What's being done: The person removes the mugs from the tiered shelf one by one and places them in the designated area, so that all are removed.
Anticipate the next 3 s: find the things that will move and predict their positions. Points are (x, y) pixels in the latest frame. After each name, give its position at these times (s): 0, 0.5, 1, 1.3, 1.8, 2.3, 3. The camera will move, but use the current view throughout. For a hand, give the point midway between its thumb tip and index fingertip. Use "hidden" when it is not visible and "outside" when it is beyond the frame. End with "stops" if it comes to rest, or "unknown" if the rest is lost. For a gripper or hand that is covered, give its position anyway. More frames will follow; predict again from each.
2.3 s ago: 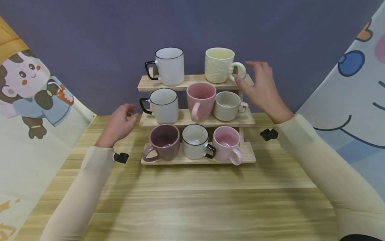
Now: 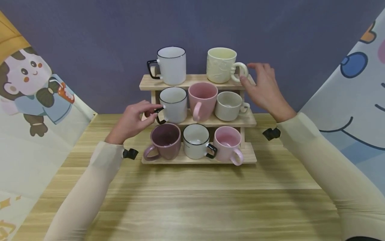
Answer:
left hand: (159, 110) (164, 111) (163, 111) (161, 111) (150, 111) (147, 115) (147, 120)
right hand: (248, 68) (248, 68) (246, 67) (242, 62) (234, 55) (230, 51) (225, 50)

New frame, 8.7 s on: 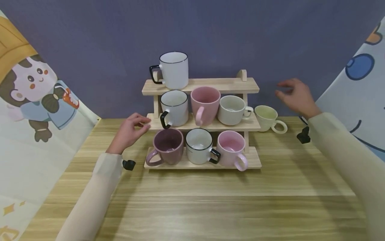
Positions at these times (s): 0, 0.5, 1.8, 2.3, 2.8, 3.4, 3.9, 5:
left hand: (150, 124) (150, 124) (150, 124) (150, 124) (150, 124) (150, 124) (150, 124) (155, 71)
right hand: (280, 87) (274, 80) (255, 110) (253, 117) (246, 120) (255, 120) (256, 123) (256, 125)

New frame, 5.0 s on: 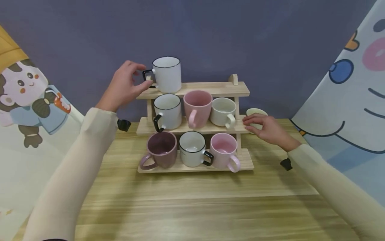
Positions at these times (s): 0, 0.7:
left hand: (148, 75) (161, 61)

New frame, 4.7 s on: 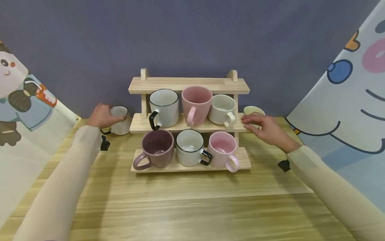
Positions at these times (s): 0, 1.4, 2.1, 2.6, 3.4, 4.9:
white mug with black rim and handle: (164, 107) (164, 107) (165, 108) (165, 108) (157, 100) (102, 129)
left hand: (119, 114) (141, 96) (166, 98) (168, 98) (158, 89) (102, 120)

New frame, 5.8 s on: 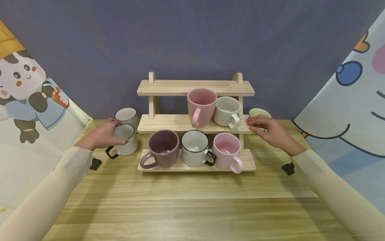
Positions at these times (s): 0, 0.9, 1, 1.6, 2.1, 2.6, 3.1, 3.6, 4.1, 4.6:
tall dusty pink mug: (202, 107) (202, 107) (202, 107) (202, 107) (202, 107) (202, 107) (202, 107) (201, 108) (201, 108) (196, 101)
left hand: (125, 133) (122, 132) (121, 131) (121, 129) (129, 114) (157, 104) (187, 99) (203, 94) (206, 96) (198, 90)

